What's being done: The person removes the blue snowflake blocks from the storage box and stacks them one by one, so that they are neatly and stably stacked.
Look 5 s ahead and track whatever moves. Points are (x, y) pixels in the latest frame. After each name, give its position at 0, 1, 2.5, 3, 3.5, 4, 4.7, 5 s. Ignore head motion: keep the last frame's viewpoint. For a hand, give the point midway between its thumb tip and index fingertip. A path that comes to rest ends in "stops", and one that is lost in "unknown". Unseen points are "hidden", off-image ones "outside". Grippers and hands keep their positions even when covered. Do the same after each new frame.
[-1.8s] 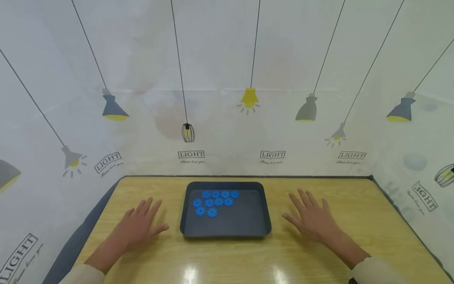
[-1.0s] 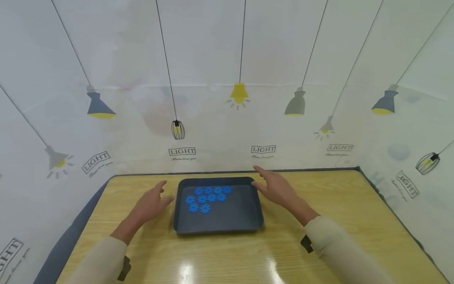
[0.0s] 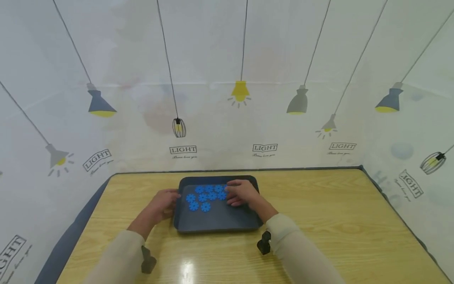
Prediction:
blue snowflake block: (221, 196) (220, 196) (254, 178) (276, 183) (279, 193) stops
right hand: (227, 184) (222, 193) (255, 174) (276, 179) (278, 188) (278, 190) (278, 186) (268, 176)

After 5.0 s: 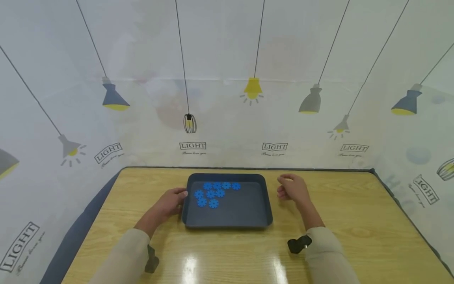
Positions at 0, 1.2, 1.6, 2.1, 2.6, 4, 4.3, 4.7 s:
blue snowflake block: (236, 186) (236, 186) (234, 186) (235, 186) (239, 188) (283, 183) (288, 190) (287, 193)
right hand: (277, 176) (237, 178) (234, 182) (235, 185) (238, 191) (283, 179) (288, 185) (287, 189)

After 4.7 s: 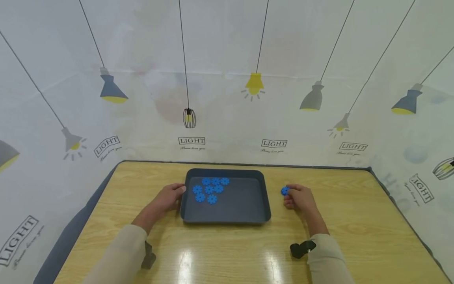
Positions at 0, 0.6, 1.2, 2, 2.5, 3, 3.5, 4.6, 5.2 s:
blue snowflake block: (211, 199) (211, 199) (211, 199) (211, 199) (211, 199) (211, 199) (211, 199) (217, 197) (245, 182)
right hand: (285, 186) (285, 186) (286, 181) (261, 167) (236, 176) (218, 188) (212, 194) (218, 190) (245, 176)

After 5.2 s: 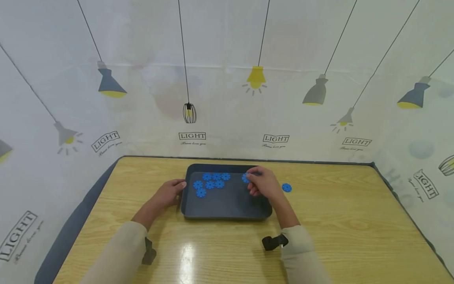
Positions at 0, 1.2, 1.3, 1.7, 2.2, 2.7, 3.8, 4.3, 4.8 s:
blue snowflake block: (246, 178) (288, 183) (287, 184) stops
right hand: (246, 173) (287, 178) (287, 179) (285, 181) (285, 180) (287, 179) (244, 163) (230, 171) (227, 175)

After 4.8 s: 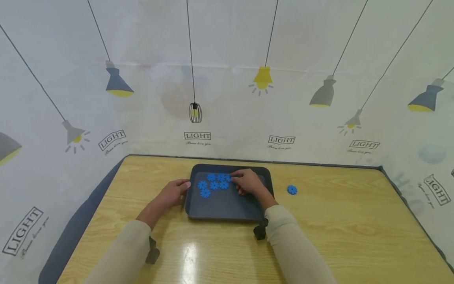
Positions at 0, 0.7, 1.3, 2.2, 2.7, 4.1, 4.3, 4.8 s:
blue snowflake block: (229, 177) (230, 181) (235, 183) (271, 182) (292, 182) (292, 189) stops
right hand: (231, 176) (231, 178) (235, 181) (270, 177) (291, 177) (291, 182) (291, 181) (274, 164)

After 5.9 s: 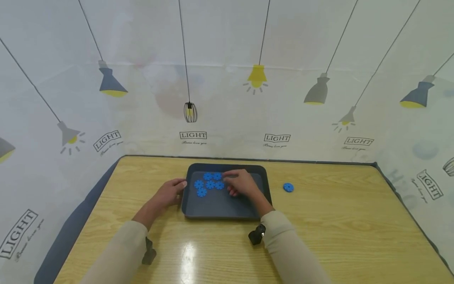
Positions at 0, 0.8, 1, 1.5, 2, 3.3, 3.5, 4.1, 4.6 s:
blue snowflake block: (219, 185) (219, 187) (219, 187) (227, 186) (251, 170) (289, 184) stops
right hand: (224, 176) (219, 183) (220, 184) (226, 180) (250, 165) (288, 179) stops

